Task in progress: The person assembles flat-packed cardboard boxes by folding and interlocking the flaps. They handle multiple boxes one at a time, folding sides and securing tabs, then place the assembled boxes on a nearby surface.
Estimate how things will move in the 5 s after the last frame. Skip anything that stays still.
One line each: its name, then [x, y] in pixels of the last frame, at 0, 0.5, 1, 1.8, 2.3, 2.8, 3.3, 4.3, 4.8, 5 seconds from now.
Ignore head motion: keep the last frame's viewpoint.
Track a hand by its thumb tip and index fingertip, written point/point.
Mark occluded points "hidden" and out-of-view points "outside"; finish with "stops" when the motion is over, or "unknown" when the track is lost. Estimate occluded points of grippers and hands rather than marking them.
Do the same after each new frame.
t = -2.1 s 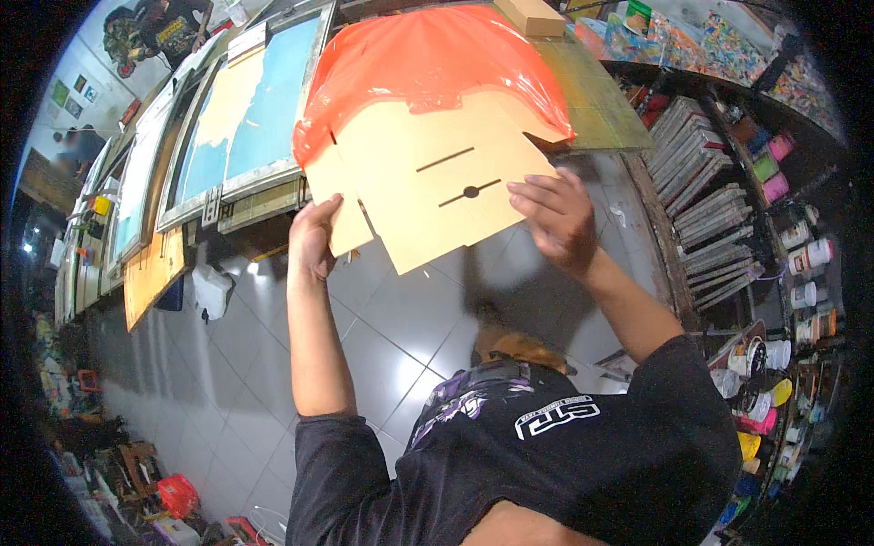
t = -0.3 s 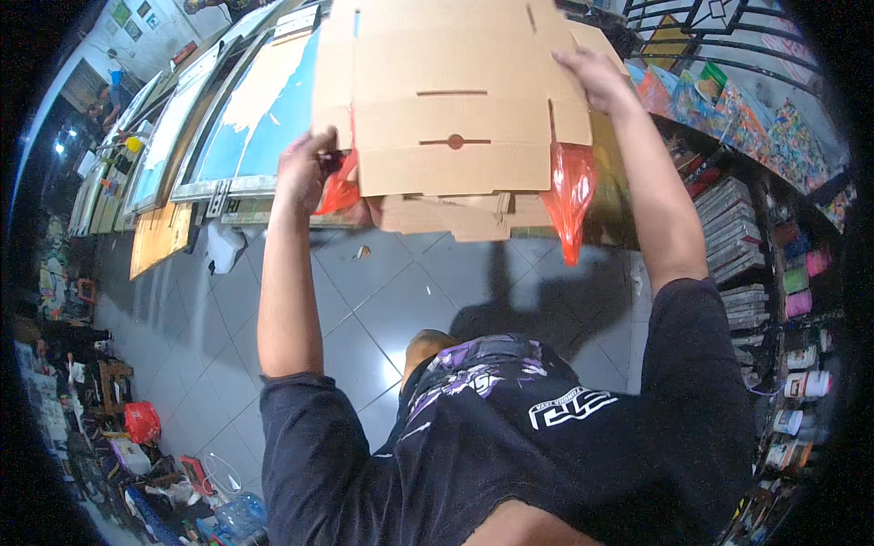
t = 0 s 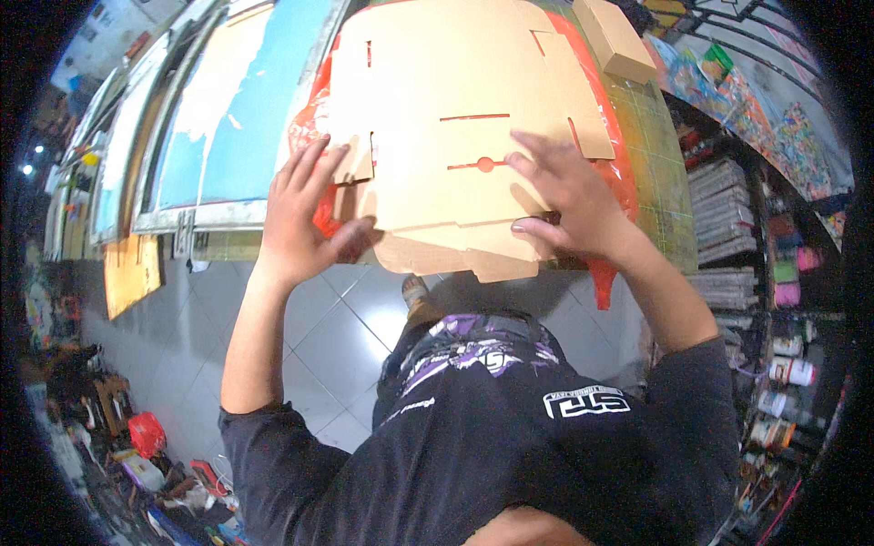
brown cardboard mailer box: [457, 109] [461, 129] [462, 135] [461, 128] [453, 160] [450, 172] [452, 164] [467, 136] [465, 113] [462, 109]
left hand: [354, 211]/[340, 142] [422, 250]/[429, 201] [368, 199]/[372, 158] [353, 113]/[334, 90] [366, 270]/[353, 133] [366, 240]/[329, 170] [361, 226]/[360, 197] [400, 174]/[395, 164] [403, 189]/[417, 173] [413, 212]/[422, 176]
right hand: [523, 227]/[514, 155] [554, 243]/[534, 178] [604, 201]/[586, 179] [579, 225]/[562, 207] [589, 231]/[570, 211] [595, 227]/[577, 209] [595, 208]/[575, 193] [586, 186]/[565, 166] [607, 126]/[560, 97] [614, 124]/[558, 79]

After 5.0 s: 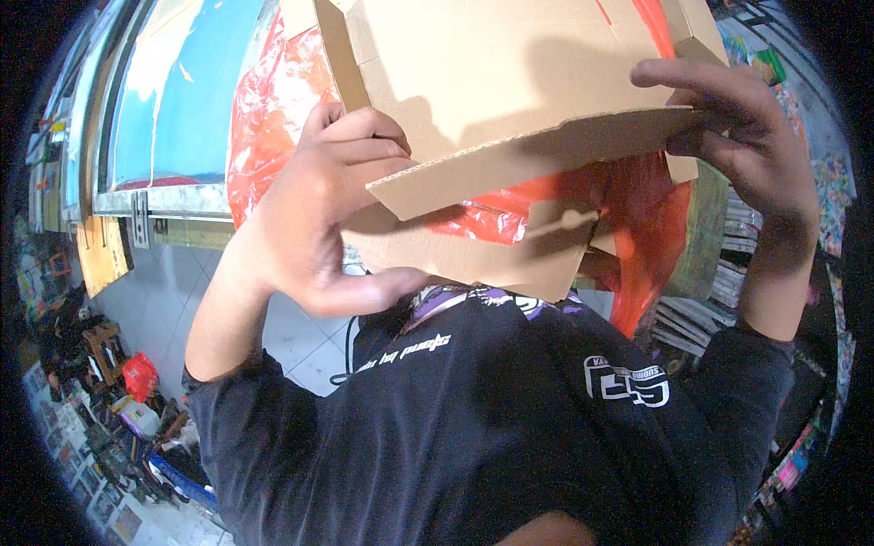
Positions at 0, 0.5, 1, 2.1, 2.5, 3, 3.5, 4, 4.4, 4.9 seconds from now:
brown cardboard mailer box: [505, 89] [488, 70] [513, 103] [508, 133] [497, 119] [477, 83] [472, 88] [526, 78] [541, 61] [497, 115]
left hand: [412, 258]/[428, 197] [433, 203]/[452, 172] [343, 232]/[349, 194] [340, 241]/[353, 214] [369, 243]/[339, 202] [358, 182]/[341, 111] [411, 193]/[382, 118] [495, 176]/[505, 120] [465, 171]/[493, 109] [425, 278]/[424, 247]
right hand: [700, 159]/[652, 76] [612, 83]/[616, 7] [668, 190]/[648, 150] [653, 190]/[654, 176] [655, 206]/[644, 171] [635, 151]/[641, 61] [602, 174]/[606, 92] [628, 183]/[692, 104] [603, 219]/[636, 144] [617, 245]/[626, 164]

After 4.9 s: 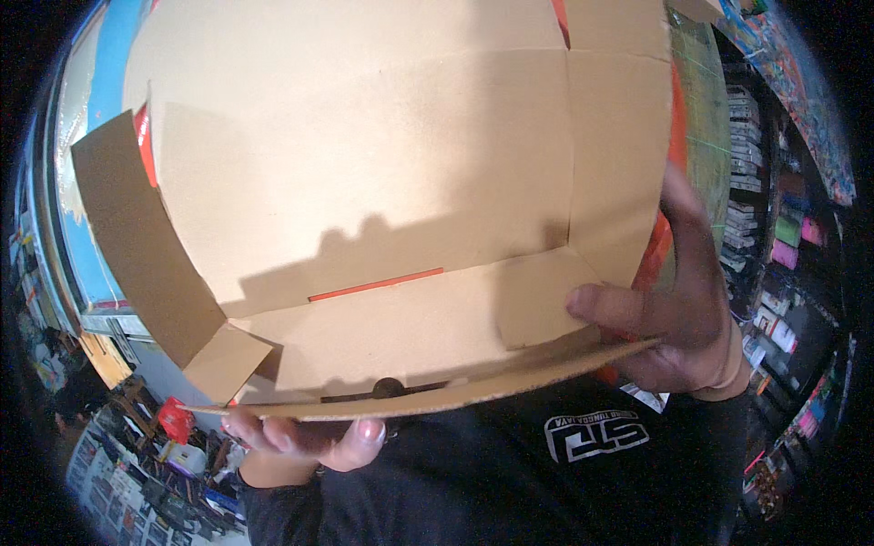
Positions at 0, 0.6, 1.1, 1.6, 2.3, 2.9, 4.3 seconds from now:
brown cardboard mailer box: [389, 198] [349, 142] [317, 143] [278, 140] [302, 190] [384, 297] [385, 175]
left hand: [367, 389]/[339, 406] [338, 271]/[310, 159] [267, 271]/[198, 227] [216, 260]/[150, 232] [302, 333]/[253, 279] [366, 429]/[364, 399] [135, 216]/[157, 183]
right hand: [573, 343]/[578, 269] [543, 254]/[521, 162] [564, 227]/[534, 143] [486, 204]/[424, 132] [493, 270]/[449, 236] [569, 378]/[523, 356] outside

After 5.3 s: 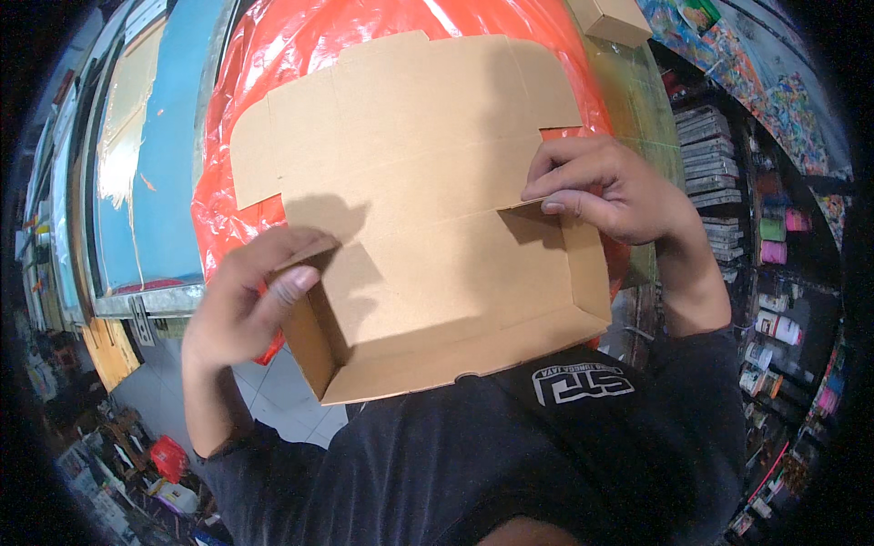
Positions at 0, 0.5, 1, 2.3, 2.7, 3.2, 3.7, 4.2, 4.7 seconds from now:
brown cardboard mailer box: [423, 218] [430, 210] [427, 207] [421, 146] [437, 205] [442, 282] [448, 220] [470, 300] [460, 217]
left hand: [295, 260]/[315, 230] [286, 133]/[246, 123] [280, 128]/[239, 106] [204, 70]/[215, 28] [329, 257]/[350, 232] [319, 284]/[341, 262] [346, 262]/[356, 246] [249, 357]/[228, 304] [134, 221]/[215, 146]
right hand: [556, 207]/[534, 201] [562, 61]/[574, 42] [535, 76]/[542, 49] [614, 5]/outside [602, 64]/[589, 20] [697, 278]/[638, 224] [648, 161]/[630, 98] [686, 329]/[647, 288] [719, 151]/[648, 70]

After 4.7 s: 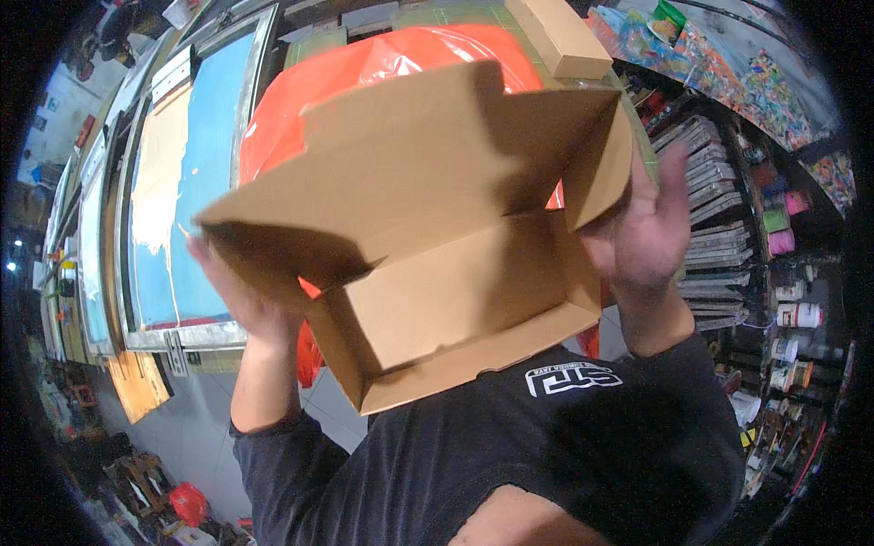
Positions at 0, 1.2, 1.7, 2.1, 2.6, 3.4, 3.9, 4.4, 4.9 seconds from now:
brown cardboard mailer box: [437, 239] [419, 201] [414, 199] [424, 213] [427, 217] [418, 205] [415, 201] [415, 194] [408, 166]
left hand: [196, 249]/[261, 199] [262, 220]/[275, 178] [287, 241]/[274, 176] [325, 291]/[298, 215] [338, 272]/[321, 213] [416, 282]/[376, 228] [409, 275]/[376, 233] [402, 262]/[376, 224] [386, 222]/[363, 187]
right hand: [646, 147]/[580, 101] [568, 146]/[535, 107] [586, 139]/[538, 97] [597, 190]/[536, 140] [539, 199]/[522, 171] [490, 255]/[474, 206] [485, 243]/[472, 211] [481, 225]/[470, 207] [463, 194]/[455, 175]

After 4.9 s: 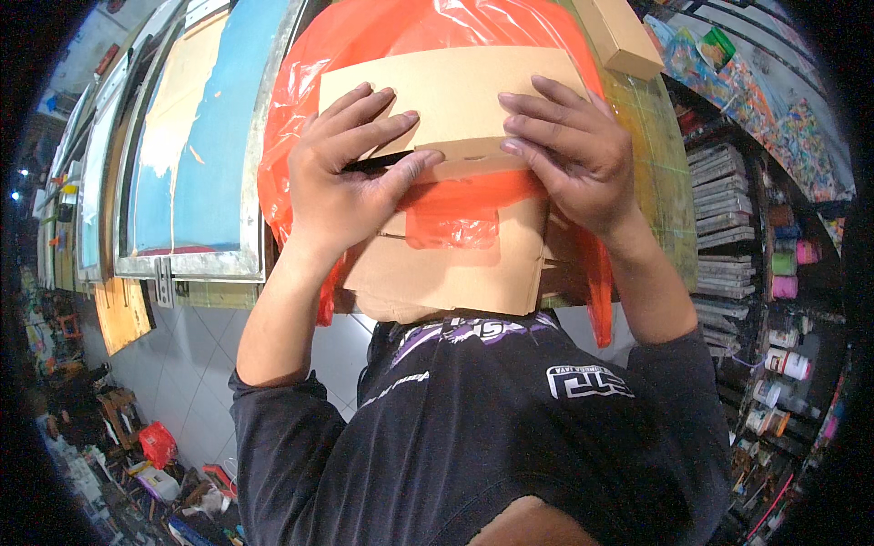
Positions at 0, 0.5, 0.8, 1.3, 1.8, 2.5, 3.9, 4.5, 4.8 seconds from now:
brown cardboard mailer box: [457, 109] [460, 109] [455, 109] [461, 110] [454, 114] [447, 62] [520, 40] [613, 9] [622, 5]
left hand: [425, 161]/[409, 119] [428, 171]/[426, 128] [430, 173]/[431, 135] [419, 122]/[393, 58] [307, 129]/[294, 104] [274, 125]/[245, 87] [301, 112]/[292, 81] [298, 146]/[289, 110] [396, 217]/[381, 148]
right hand: [512, 148]/[508, 127] [511, 161]/[508, 138] [508, 167]/[511, 139] [504, 99]/[509, 41] [608, 73]/[607, 61] [575, 139]/[635, 28] [618, 104]/[655, 78] [652, 65]/[655, 31] [655, 61]/[657, 24]

